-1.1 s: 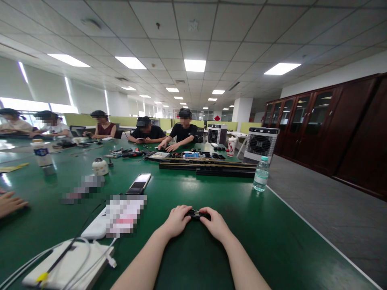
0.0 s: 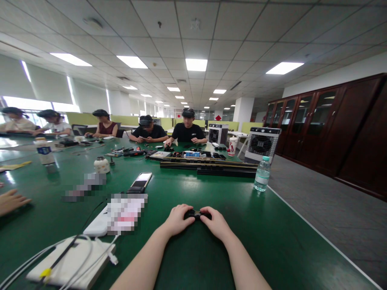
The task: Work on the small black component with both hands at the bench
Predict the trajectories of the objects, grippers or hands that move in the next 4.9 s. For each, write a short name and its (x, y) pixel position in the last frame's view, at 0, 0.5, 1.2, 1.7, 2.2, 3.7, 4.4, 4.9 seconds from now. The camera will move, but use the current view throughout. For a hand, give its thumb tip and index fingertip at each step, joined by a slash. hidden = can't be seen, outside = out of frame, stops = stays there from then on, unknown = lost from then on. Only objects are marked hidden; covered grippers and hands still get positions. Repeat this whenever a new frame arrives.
right hand: (202, 217)/(199, 212) (202, 217)/(199, 213) (201, 218)/(199, 213) (201, 218)/(199, 213) (197, 221)/(196, 214) (199, 218)/(197, 215) (212, 200)/(212, 198) (217, 200)/(217, 202)

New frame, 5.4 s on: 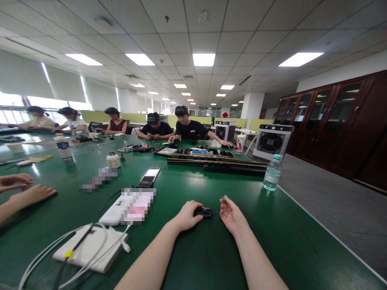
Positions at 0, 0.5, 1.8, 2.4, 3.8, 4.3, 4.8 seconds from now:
tiny metallic part: (224, 198) (211, 198) hidden hidden hidden hidden hidden
right hand: (224, 197)/(224, 199) (211, 201)/(211, 198) (209, 217)/(205, 208) (210, 217)/(206, 207) (206, 215)/(204, 206) (207, 216)/(203, 210) (207, 215)/(204, 211)

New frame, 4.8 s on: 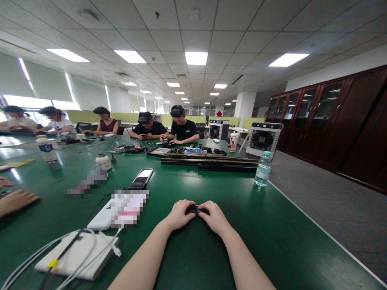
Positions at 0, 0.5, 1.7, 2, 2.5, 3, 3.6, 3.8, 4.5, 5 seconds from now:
tiny metallic part: hidden hidden (211, 198) (211, 197) (207, 197) (199, 203) hidden hidden hidden hidden
right hand: (200, 213)/(197, 210) (201, 211)/(198, 207) (211, 199)/(209, 196) (210, 198)/(211, 196) (207, 200)/(207, 195) (201, 207)/(199, 202) (200, 214)/(196, 210) (201, 215)/(196, 210) (203, 216)/(199, 205) (203, 216)/(199, 205)

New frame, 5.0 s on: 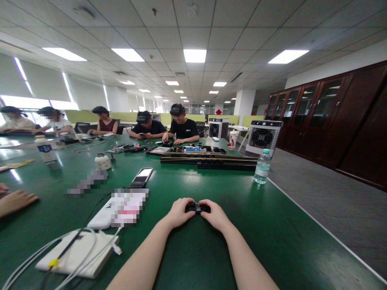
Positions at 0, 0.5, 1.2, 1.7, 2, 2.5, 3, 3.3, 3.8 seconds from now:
tiny metallic part: hidden hidden hidden hidden (201, 200) (206, 196) stops
right hand: (203, 214)/(198, 203) (202, 213)/(198, 204) (201, 215)/(197, 208) (200, 213)/(197, 208) (202, 204)/(201, 200) (206, 197)/(207, 193) stops

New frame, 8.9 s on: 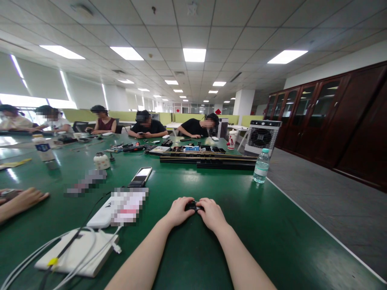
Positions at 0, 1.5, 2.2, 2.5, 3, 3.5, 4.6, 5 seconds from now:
tiny metallic part: hidden hidden (202, 198) (206, 195) (211, 195) (213, 195) hidden hidden
right hand: (199, 211)/(195, 207) (200, 213)/(197, 208) (202, 201)/(202, 198) (206, 196)/(206, 193) (210, 195)/(211, 195) (212, 193)/(212, 194) (199, 210)/(195, 206) (199, 210)/(195, 206)

